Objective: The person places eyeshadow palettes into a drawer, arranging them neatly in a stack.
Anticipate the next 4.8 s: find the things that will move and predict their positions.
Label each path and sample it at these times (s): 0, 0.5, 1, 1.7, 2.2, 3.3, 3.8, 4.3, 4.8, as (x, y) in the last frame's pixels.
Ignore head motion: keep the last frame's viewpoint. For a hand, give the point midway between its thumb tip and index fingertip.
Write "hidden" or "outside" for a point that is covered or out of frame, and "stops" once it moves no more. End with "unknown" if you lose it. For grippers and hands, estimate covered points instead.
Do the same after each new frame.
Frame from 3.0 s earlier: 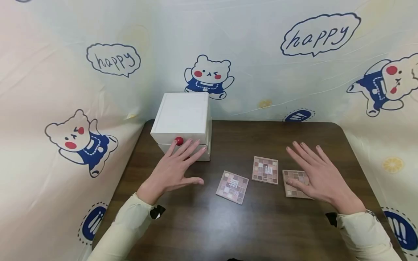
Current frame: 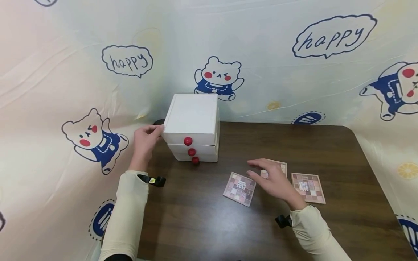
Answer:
white drawer with red knob: (189, 138) (189, 138) (189, 138) (189, 138) (189, 138) (186, 142) (185, 146) (186, 150) (186, 155)
right hand: (242, 169) (224, 172) (208, 165) (190, 154) (182, 144) (180, 146) (179, 154) (177, 165) (176, 175)

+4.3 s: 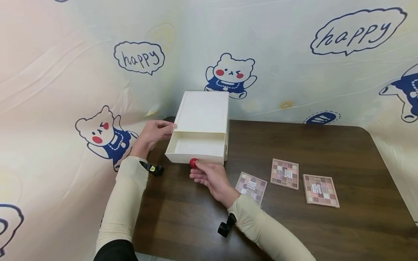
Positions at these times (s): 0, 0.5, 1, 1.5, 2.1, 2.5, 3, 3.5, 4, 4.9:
white drawer with red knob: (197, 149) (197, 154) (197, 157) stops
right hand: (187, 164) (187, 175) (186, 181) (186, 182) (187, 183) (193, 190) (209, 195) (226, 193) (241, 191) (250, 193)

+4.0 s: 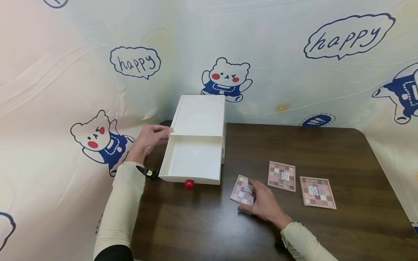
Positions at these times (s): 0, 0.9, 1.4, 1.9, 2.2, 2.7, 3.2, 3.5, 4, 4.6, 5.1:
square pink eyeshadow palette: (246, 191) (247, 192) (247, 192) (247, 186) (249, 181) (249, 171) (242, 165) (234, 162) (219, 159) (198, 157) (185, 157)
right hand: (238, 194) (248, 196) (247, 195) (249, 189) (251, 184) (252, 174) (245, 168) (238, 164) (222, 158) (200, 156) (185, 156)

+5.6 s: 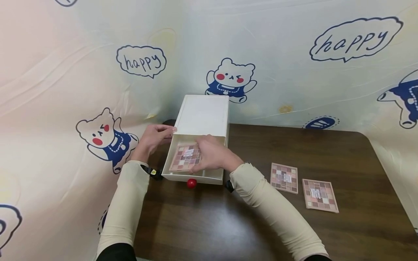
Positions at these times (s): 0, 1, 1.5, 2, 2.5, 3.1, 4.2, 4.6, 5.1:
square pink eyeshadow palette: (284, 178) (284, 178) (284, 178) (284, 178) (284, 178) (284, 178) (296, 175) (297, 168) (297, 162)
right hand: (185, 158) (191, 152) (217, 153) (251, 158) (276, 165) (283, 173) (285, 177) (282, 171) (271, 165)

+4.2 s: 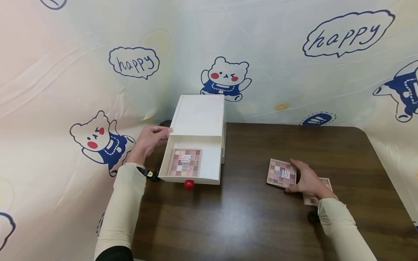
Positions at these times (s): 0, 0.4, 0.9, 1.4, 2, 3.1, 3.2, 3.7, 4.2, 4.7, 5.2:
square pink eyeshadow palette: (281, 174) (277, 167) (264, 162) (250, 157) (226, 154) (192, 155) (190, 156) (182, 158) (178, 161) (184, 163) (185, 163)
right hand: (282, 175) (279, 169) (267, 163) (254, 157) (229, 151) (194, 152) (192, 153) (180, 160) (177, 163) (175, 157) (187, 154)

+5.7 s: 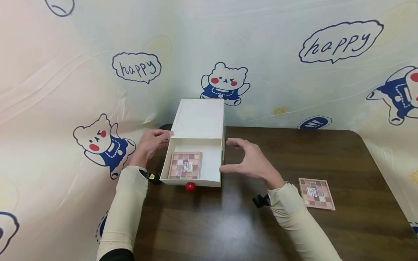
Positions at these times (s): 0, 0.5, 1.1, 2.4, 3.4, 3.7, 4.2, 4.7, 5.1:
square pink eyeshadow palette: (317, 194) (317, 194) (317, 194) (317, 194) (317, 192) (315, 190) (312, 184) (305, 178) (298, 174)
right hand: (217, 155) (245, 157) (273, 165) (312, 195) (320, 196) (319, 194) (317, 188) (310, 182) (303, 178)

